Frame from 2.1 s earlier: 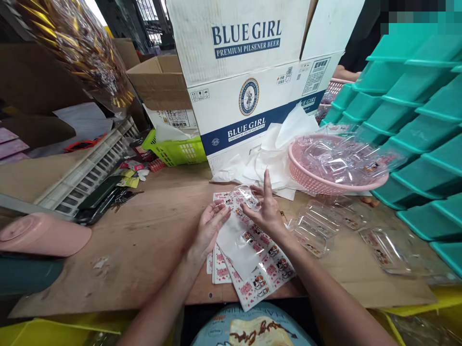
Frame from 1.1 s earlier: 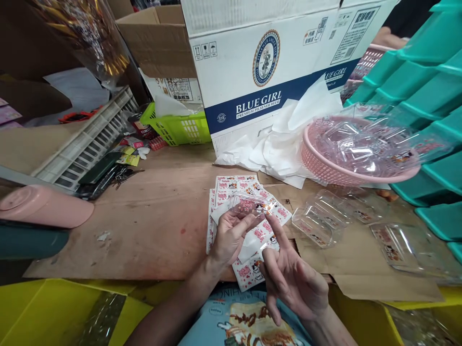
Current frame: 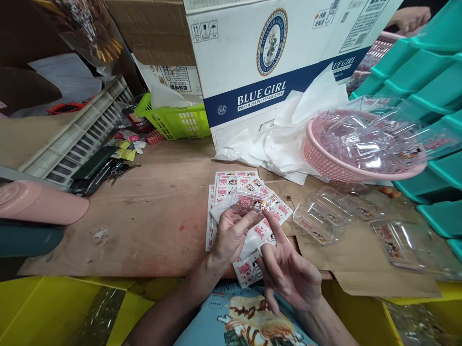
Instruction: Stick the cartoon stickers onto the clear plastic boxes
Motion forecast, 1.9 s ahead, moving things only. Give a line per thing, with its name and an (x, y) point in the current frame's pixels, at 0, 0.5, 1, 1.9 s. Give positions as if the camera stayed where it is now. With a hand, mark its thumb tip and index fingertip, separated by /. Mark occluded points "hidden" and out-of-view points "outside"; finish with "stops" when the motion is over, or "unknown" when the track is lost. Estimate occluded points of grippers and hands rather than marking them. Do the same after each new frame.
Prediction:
left hand: (257, 213)/(257, 206) (259, 213)/(258, 205) (256, 213)/(253, 206) (249, 203)/(251, 205)
right hand: (293, 255)/(268, 211) (292, 253)/(268, 211) (287, 250)/(268, 211) (263, 243)/(281, 211)

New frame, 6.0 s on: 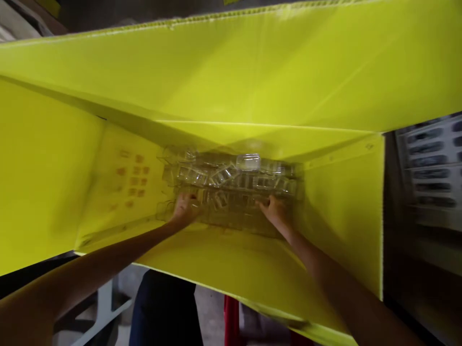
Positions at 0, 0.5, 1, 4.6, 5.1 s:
bunch of clear plastic boxes: hidden hidden (201, 201) (188, 204) (189, 204)
left hand: (202, 205)/(199, 197) (176, 187)/(176, 186) (189, 199)/(188, 194) (179, 206)/(179, 198) (186, 204)/(185, 199)
right hand: (263, 206)/(267, 202) (241, 202)/(243, 199) (214, 196)/(215, 195) (193, 212)/(193, 205) (190, 214)/(192, 208)

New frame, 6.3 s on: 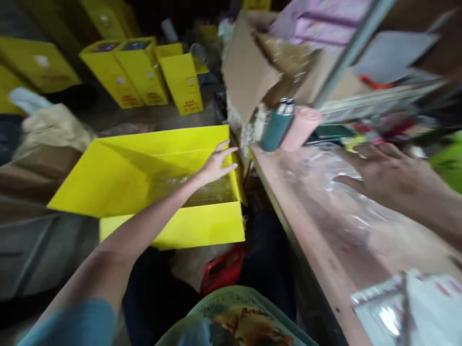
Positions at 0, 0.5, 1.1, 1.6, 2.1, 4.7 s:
left hand: (231, 166)/(231, 152) (156, 223)/(160, 212) (164, 225)/(164, 221) (165, 224)/(162, 217) (159, 200)/(158, 196) (308, 180)/(314, 133)
right hand: (324, 174)/(326, 151) (185, 195)/(185, 193) (186, 199)/(182, 192) unknown

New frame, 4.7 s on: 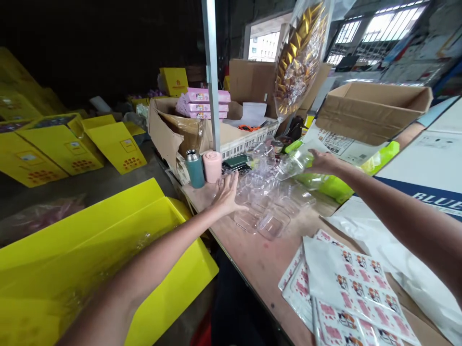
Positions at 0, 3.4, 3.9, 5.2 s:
left hand: (248, 208)/(237, 172) (277, 211)/(283, 179) (264, 211)/(264, 177) (285, 261)/(290, 232)

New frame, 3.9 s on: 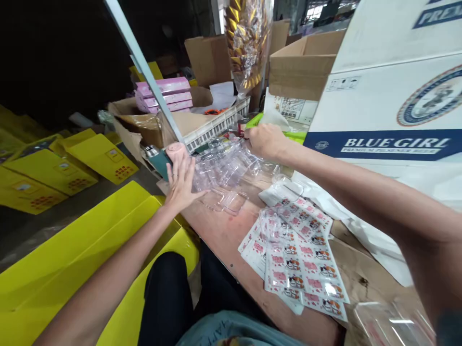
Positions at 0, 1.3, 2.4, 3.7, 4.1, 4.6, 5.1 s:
cartoon sticker sheet: (303, 263) (303, 263) (290, 240) (274, 247) (281, 250) (282, 231) (297, 261)
cartoon sticker: hidden hidden hidden hidden (353, 240) (303, 245) (345, 254)
left hand: (208, 190)/(194, 159) (218, 228)/(210, 202) (286, 233)/(293, 235) (270, 244)/(274, 243) (277, 242)/(280, 233) (288, 232)/(301, 243) (289, 234)/(294, 208)
right hand: (248, 146)/(249, 144) (283, 188)/(290, 182) (292, 246)/(290, 241) (274, 244)/(269, 238) (364, 241)/(354, 245) (309, 264)/(304, 251) (353, 259)/(348, 254)

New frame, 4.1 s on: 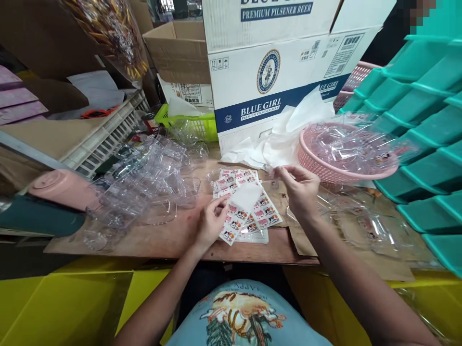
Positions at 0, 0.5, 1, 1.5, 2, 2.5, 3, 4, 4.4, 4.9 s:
cartoon sticker sheet: (239, 211) (233, 196) (251, 210) (254, 196) stops
cartoon sticker: (270, 173) (249, 196) (270, 183) (263, 165) (249, 193) (244, 196) (243, 195) (242, 198) (247, 194) hidden
clear plastic box: hidden hidden hidden (233, 173) (241, 192) (238, 194) (239, 193) (240, 198) (246, 196) (345, 192)
left hand: (234, 207)/(233, 200) (237, 193)/(248, 195) (238, 195)/(233, 174) (234, 177)/(233, 176) (251, 201)/(247, 201) (248, 203)/(245, 201) (248, 203)/(247, 196) (238, 193)/(241, 194) (242, 195)/(243, 196) (241, 199)/(227, 171)
right hand: (274, 170)/(271, 176) (258, 205)/(252, 198) (274, 183)/(271, 182) (289, 192)/(277, 168) (277, 216)/(261, 194) (270, 216)/(255, 195) (268, 214)/(254, 196) (253, 214)/(249, 194) (259, 220)/(259, 193) (335, 202)/(345, 179)

